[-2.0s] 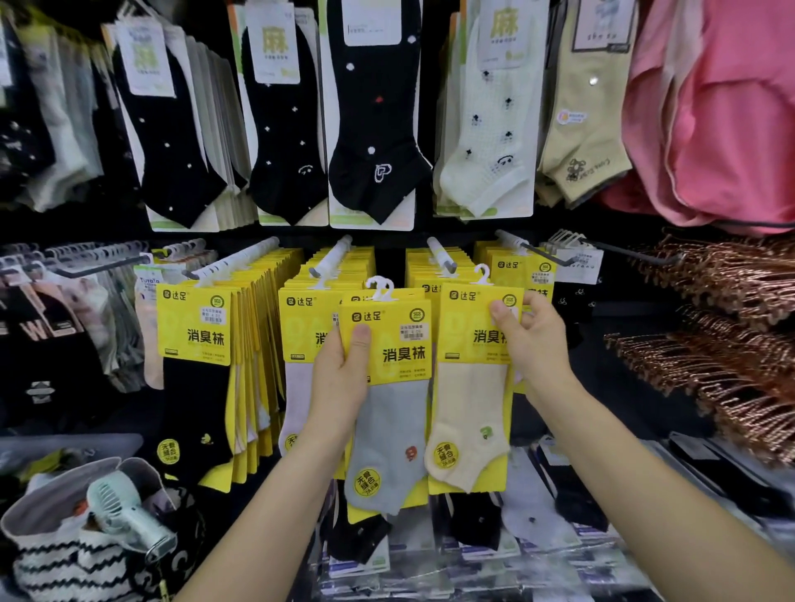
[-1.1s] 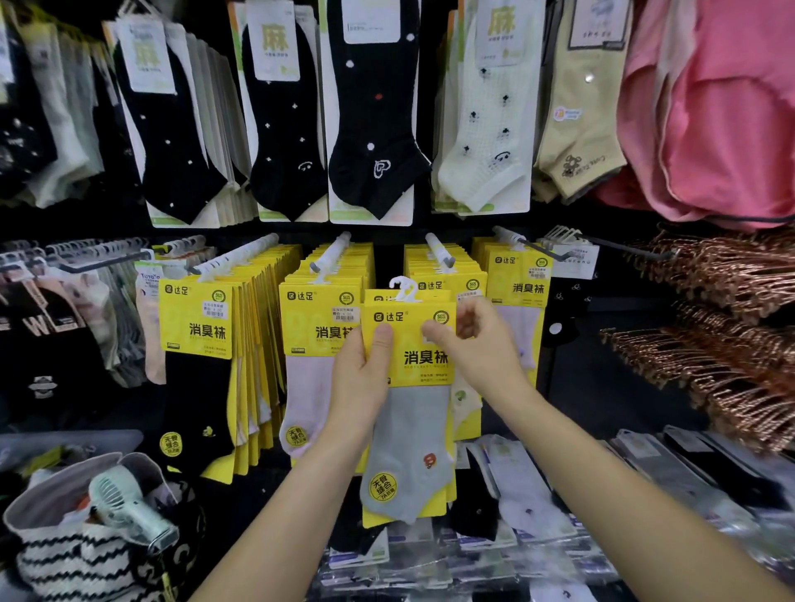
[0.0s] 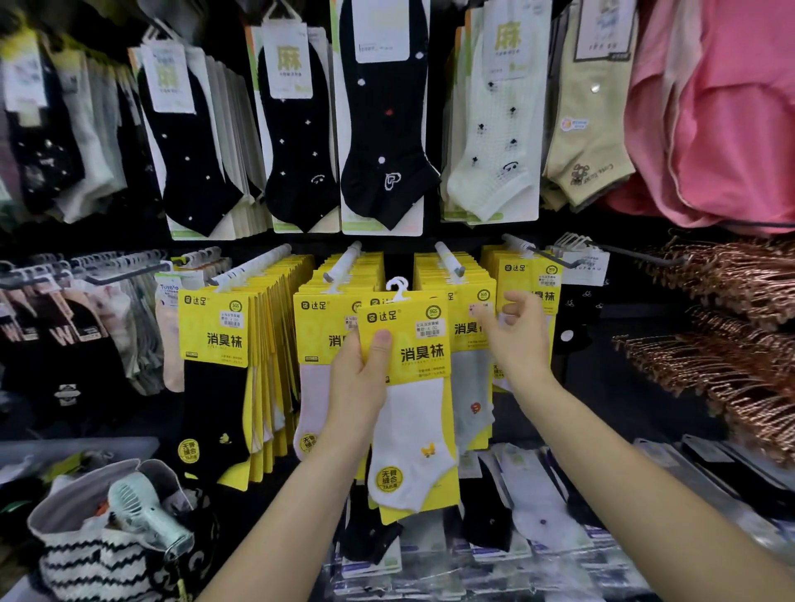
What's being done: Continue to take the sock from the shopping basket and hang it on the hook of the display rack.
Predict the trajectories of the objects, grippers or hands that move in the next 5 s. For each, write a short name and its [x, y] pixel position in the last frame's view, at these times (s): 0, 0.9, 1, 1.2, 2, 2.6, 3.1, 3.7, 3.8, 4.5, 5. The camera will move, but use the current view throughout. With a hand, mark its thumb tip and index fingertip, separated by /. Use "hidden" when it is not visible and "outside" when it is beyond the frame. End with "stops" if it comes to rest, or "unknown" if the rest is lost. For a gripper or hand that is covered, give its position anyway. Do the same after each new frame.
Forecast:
white socks on yellow card: [411, 405] [466, 383] [462, 380] [467, 378] hidden hidden hidden hidden hidden hidden hidden
black socks with duck motif on yellow card: hidden [389, 404] [389, 404] [401, 410] [458, 377] [467, 370] [461, 394] [466, 374] stops
left hand: [380, 327]/[392, 323] [361, 338]/[373, 342] [362, 338]/[373, 345] [379, 337]/[390, 343] [432, 330]/[410, 302] [445, 317]/[429, 288] [441, 318]/[417, 286] [452, 311]/[447, 281] [446, 318]/[442, 292] [367, 544]/[382, 529] outside
right hand: [474, 301]/[496, 295] [478, 294]/[492, 299] [474, 297]/[487, 306] [481, 302]/[501, 299] [476, 307]/[478, 315] [492, 303]/[489, 307] [477, 310]/[475, 314] [460, 314]/[466, 287] [461, 320]/[466, 295] [486, 539]/[491, 506] outside

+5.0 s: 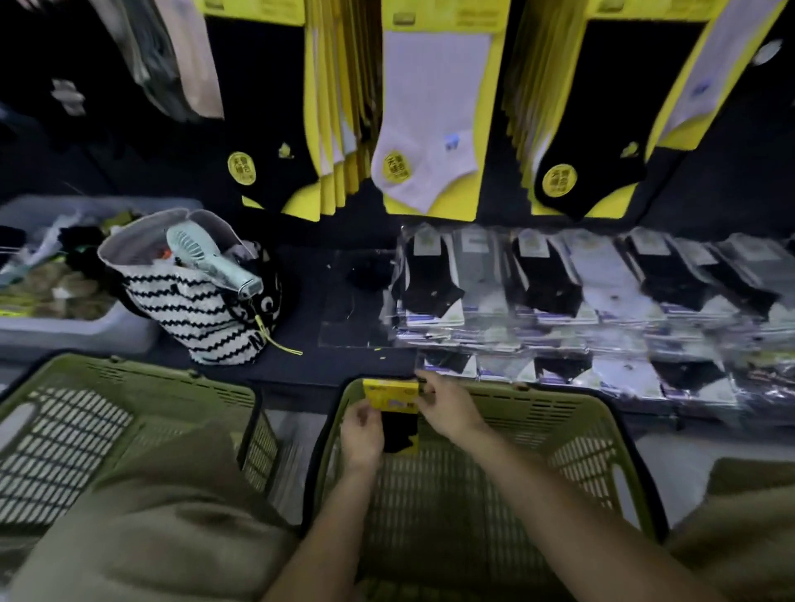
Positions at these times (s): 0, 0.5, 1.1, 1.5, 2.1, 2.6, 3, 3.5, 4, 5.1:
plain black socks on yellow card: [396, 416] [390, 412] [394, 415] [396, 421] [465, 400] [605, 258] [704, 56] [691, 37] [650, 55] [657, 28]
left hand: [371, 414]/[369, 408] [374, 414]/[361, 403] [377, 415]/[357, 394] [381, 413]/[365, 390] [453, 351]/[449, 348] [575, 181]/[593, 162] outside outside outside outside
right hand: [413, 396]/[415, 369] [404, 402]/[409, 383] [418, 414]/[411, 378] [412, 416]/[407, 395] [483, 347]/[489, 342] [630, 164]/[638, 159] outside outside outside outside

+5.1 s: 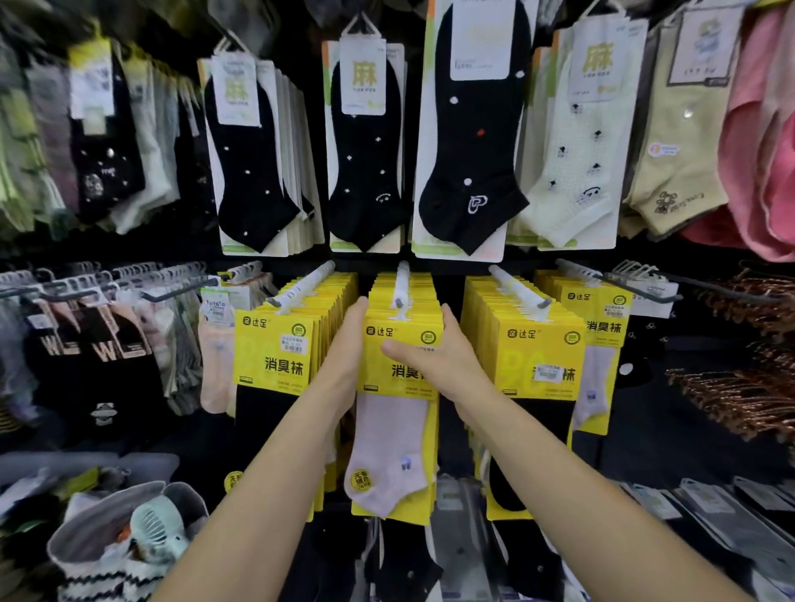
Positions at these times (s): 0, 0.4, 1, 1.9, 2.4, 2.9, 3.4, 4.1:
left hand: [367, 296]/[404, 304] [360, 327]/[406, 334] [480, 403]/[452, 349] [526, 426]/[509, 389] outside outside [270, 421]/[240, 394] [263, 421]/[284, 419]
right hand: [378, 346]/[423, 301] [384, 369]/[420, 325] [493, 402]/[502, 363] [533, 415]/[541, 379] unknown

